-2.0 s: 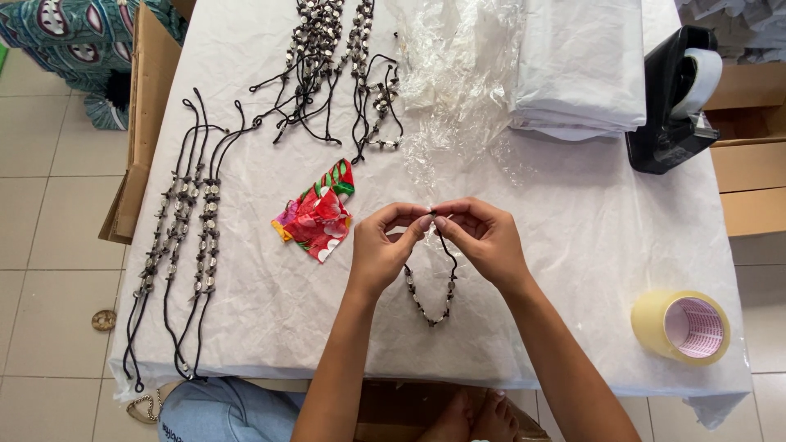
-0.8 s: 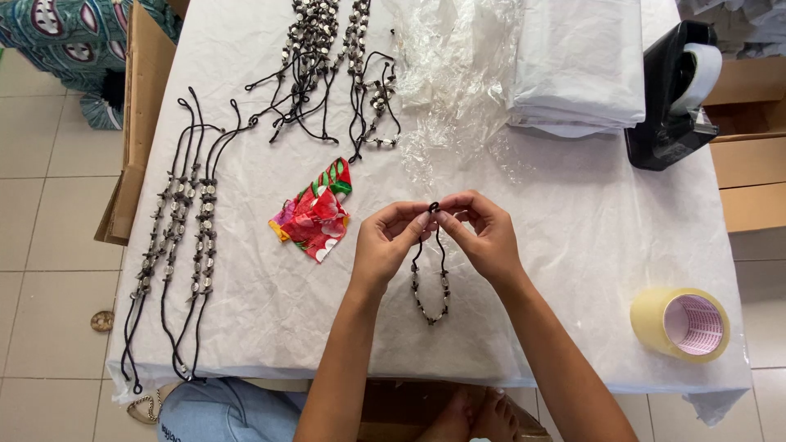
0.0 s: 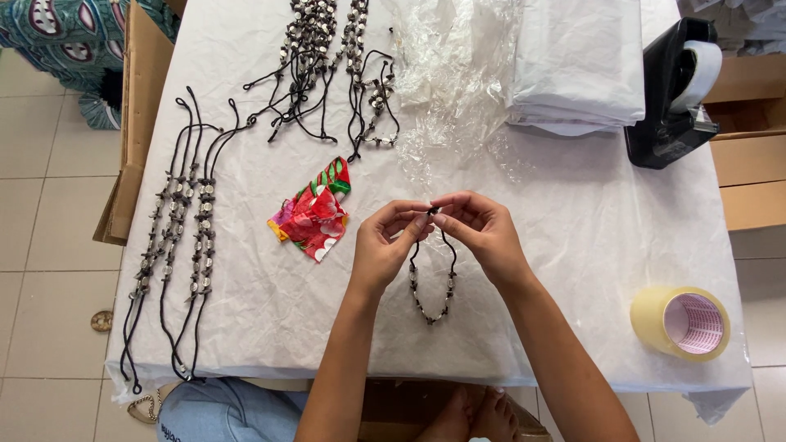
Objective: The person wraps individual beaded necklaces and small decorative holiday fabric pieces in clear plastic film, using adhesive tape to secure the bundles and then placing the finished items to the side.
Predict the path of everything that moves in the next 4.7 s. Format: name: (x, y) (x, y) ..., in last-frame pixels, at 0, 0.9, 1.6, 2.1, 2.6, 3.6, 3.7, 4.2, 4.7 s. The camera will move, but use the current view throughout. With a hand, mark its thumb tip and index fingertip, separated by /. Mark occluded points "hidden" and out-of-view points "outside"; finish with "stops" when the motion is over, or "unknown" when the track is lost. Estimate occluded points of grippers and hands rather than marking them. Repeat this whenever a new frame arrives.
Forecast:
beaded necklace with black cord: (432, 286) (433, 286) (431, 285) (433, 272) (436, 252) (456, 238) (456, 233) (456, 223) (456, 225)
left hand: (426, 216)/(428, 205) (433, 220)/(434, 213) (429, 215)/(432, 209) (434, 249)/(446, 242) (445, 296)/(458, 251) (441, 277)/(460, 243) (442, 268)/(460, 236) (436, 227)/(473, 225) (443, 275)/(456, 233)
right hand: (429, 220)/(431, 202) (438, 211)/(443, 207) (435, 210)/(438, 201) (446, 185)/(448, 183) (471, 125)/(473, 130) (500, 95)/(504, 102) (503, 89)/(506, 96) (503, 69)/(509, 74) (515, 82)/(509, 79)

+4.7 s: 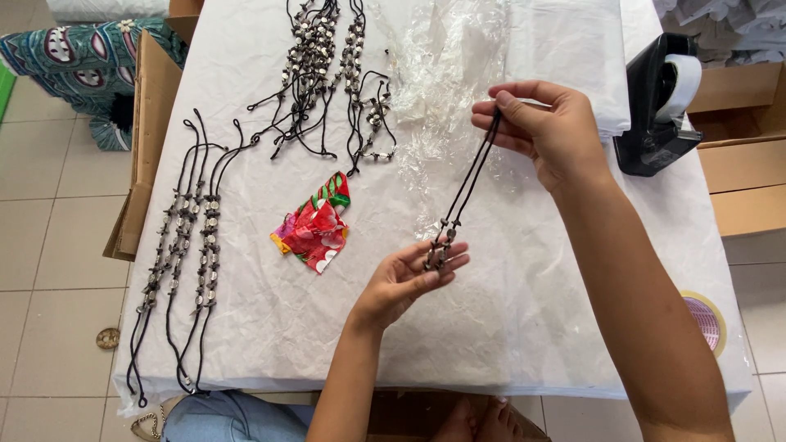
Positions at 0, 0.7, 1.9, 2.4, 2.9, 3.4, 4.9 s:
beaded necklace with black cord: (448, 231) (445, 238) (478, 241) (480, 246) (474, 264) (476, 252) (469, 271)
clear plastic sleeve: (424, 206) (424, 206) (424, 206) (427, 207) (410, 216) (427, 210) (414, 210)
left hand: (438, 279)/(449, 240) (411, 246)/(412, 231) (438, 260)/(419, 227) (437, 252)/(438, 256) (440, 265)/(438, 266) (445, 261)/(448, 261) (445, 256)/(446, 257)
right hand: (497, 97)/(492, 94) (513, 186)/(501, 183) (471, 228)/(461, 239) (467, 235)/(456, 246) (452, 266)/(454, 267) (461, 252)/(460, 259) (472, 276)/(454, 286)

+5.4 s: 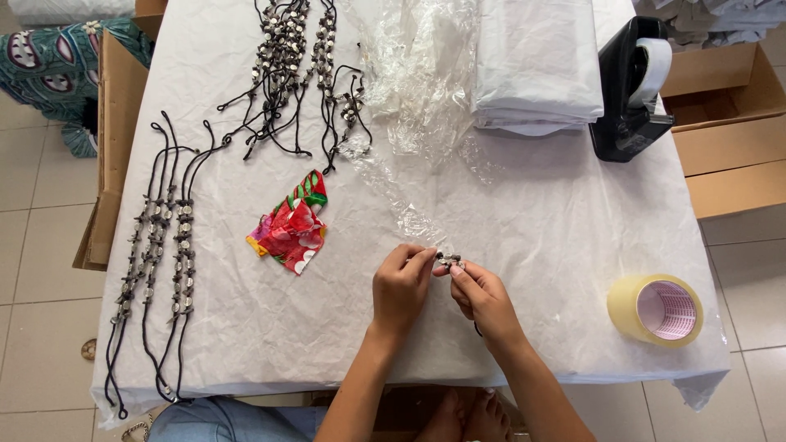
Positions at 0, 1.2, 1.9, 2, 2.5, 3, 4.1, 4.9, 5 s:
beaded necklace with black cord: (451, 262) (454, 279) (448, 279) (447, 281) (443, 262) (443, 261) (448, 263) (451, 233) (445, 230)
clear plastic sleeve: (403, 206) (413, 211) (414, 210) (415, 212) (417, 213) (413, 203) (416, 213) (444, 272) (441, 272)
left hand: (431, 255)/(434, 253) (438, 259)/(445, 256) (439, 267)/(451, 259) (438, 269)/(453, 257) (420, 249)/(426, 249) (437, 247)/(436, 236) (443, 260)/(452, 261) (460, 255)/(470, 263) (456, 250)/(468, 252)
right hand: (453, 267)/(436, 275) (459, 263)/(449, 278) (452, 268)/(442, 278) (453, 267)/(442, 276) (454, 265)/(447, 264) (448, 266)/(443, 267) (451, 266)/(458, 260) (449, 229)/(444, 217) (446, 212)/(439, 206)

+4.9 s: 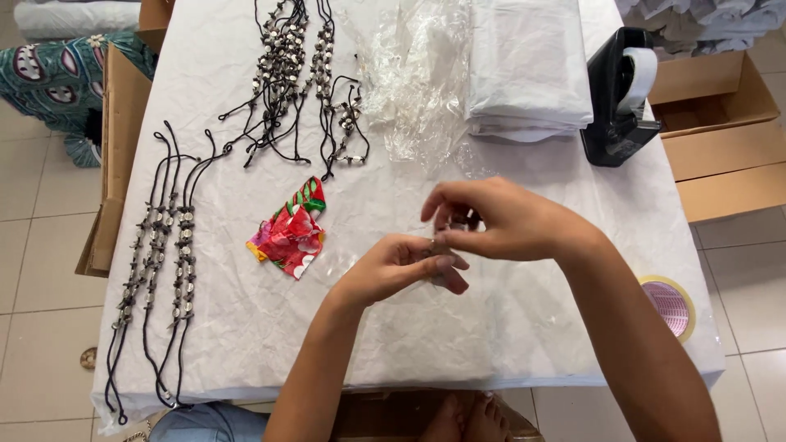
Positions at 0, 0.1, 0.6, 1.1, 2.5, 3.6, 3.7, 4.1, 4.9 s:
beaded necklace with black cord: (442, 242) (436, 238) (442, 241) (445, 232) (430, 217) (439, 201) (439, 204) (440, 212) (443, 247)
clear plastic sleeve: (436, 280) (434, 280) (431, 312) (438, 300) (421, 281) (419, 261) (419, 262) (418, 271) (413, 298)
left hand: (452, 263)/(461, 271) (448, 258)/(460, 260) (457, 265)/(461, 260) (457, 232)/(463, 219) (440, 191)/(447, 169) (443, 235)/(438, 200) (450, 235)/(442, 201) (455, 239)/(449, 210) (463, 237)/(468, 228)
right hand: (440, 237)/(436, 226) (437, 221)/(430, 215) (444, 243)/(447, 229) (442, 227)/(457, 219) (438, 186)/(440, 183) (450, 191)/(446, 187) (452, 192)/(448, 188) (444, 229)/(434, 220) (431, 219)/(448, 252)

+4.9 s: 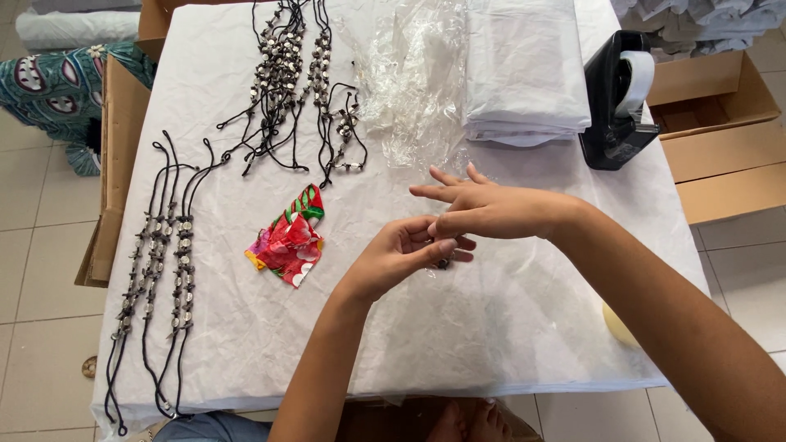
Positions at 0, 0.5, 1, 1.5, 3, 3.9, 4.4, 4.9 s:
beaded necklace with black cord: (441, 255) (429, 232) (437, 195) (413, 243) (414, 265) (448, 231) (450, 276) (425, 279)
clear plastic sleeve: (411, 307) (410, 296) (413, 257) (373, 284) (385, 287) (413, 267) (431, 257) (391, 243)
left hand: (462, 245)/(466, 236) (447, 253)/(463, 258) (460, 240)/(452, 234) (441, 268)/(432, 264) (475, 257)/(469, 273) (478, 282)/(472, 176) (409, 252)/(442, 242) (386, 258)/(408, 247)
right hand: (429, 228)/(446, 260) (451, 239)/(453, 268) (487, 168)/(423, 147) (462, 215)/(462, 223) (478, 221)/(475, 215) (470, 230)/(467, 220) (480, 309)/(482, 301) (456, 325)/(450, 317)

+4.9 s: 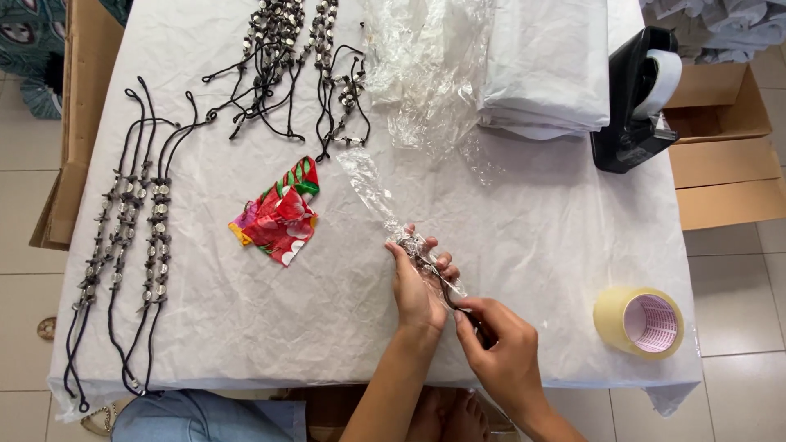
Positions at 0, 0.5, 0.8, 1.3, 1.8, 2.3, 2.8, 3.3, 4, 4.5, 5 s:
beaded necklace with black cord: (429, 266) (424, 260) (421, 257) (416, 258) (423, 254) (425, 260) (419, 263) (411, 263) (424, 260) (411, 259) (472, 267)
clear plastic sleeve: (395, 225) (395, 221) (393, 221) (389, 224) (402, 216) (406, 225) (399, 224) (387, 229) (410, 224) (394, 239) (429, 262)
left hand: (388, 240)/(411, 230) (392, 243)/(413, 227) (393, 245)/(414, 229) (389, 244)/(415, 240) (411, 253)/(429, 233) (425, 257)/(437, 246) (410, 252)/(422, 247) (398, 247)/(404, 247) (441, 263)/(435, 249) (428, 263)/(421, 245) (387, 256)/(415, 238)
right hand: (460, 317)/(454, 308) (453, 334)/(445, 300) (453, 332)/(445, 296) (462, 327)/(446, 294) (457, 345)/(438, 277) (460, 333)/(445, 288) (466, 342)/(440, 294) (459, 350)/(436, 300) (446, 338)/(441, 283) (454, 316)/(443, 280) (514, 277)/(509, 277)

